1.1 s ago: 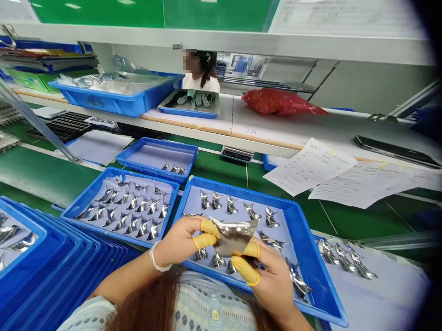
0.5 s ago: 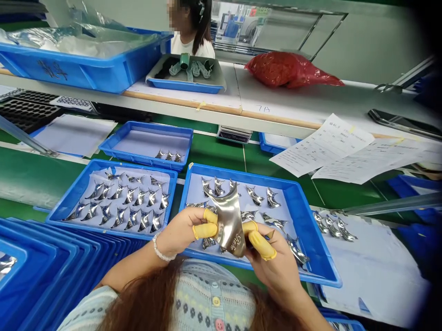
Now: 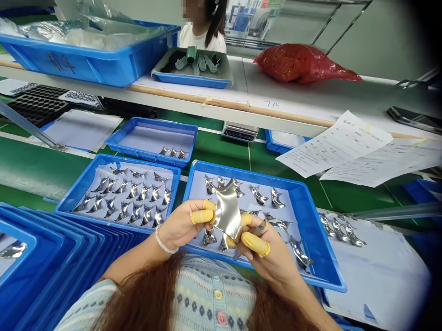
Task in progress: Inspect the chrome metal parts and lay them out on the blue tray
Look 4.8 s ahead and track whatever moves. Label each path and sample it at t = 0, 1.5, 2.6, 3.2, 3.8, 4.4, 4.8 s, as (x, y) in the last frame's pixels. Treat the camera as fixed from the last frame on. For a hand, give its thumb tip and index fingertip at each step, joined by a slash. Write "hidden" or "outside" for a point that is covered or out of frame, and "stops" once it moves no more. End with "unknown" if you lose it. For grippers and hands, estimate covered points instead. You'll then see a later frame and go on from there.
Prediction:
curved chrome metal part: (227, 211) hidden hidden (224, 187) stops
curved chrome metal part: (209, 185) (209, 185) (215, 179) (324, 250) (357, 258) (340, 256) (344, 250)
thin pen-like tool: (254, 236) (310, 252) (303, 258) hidden hidden hidden (416, 291)
left hand: (214, 214)/(214, 217) (207, 185)/(201, 182) (219, 176)/(219, 173) (354, 244)/(332, 238) (401, 281)/(354, 268) (346, 255)/(332, 255) (349, 239)/(326, 240)
right hand: (241, 233)/(236, 234) (305, 246)/(294, 244) (302, 239)/(289, 237) (334, 261)/(335, 267) (376, 279)/(388, 293) (385, 262)/(351, 263) (412, 281)/(371, 281)

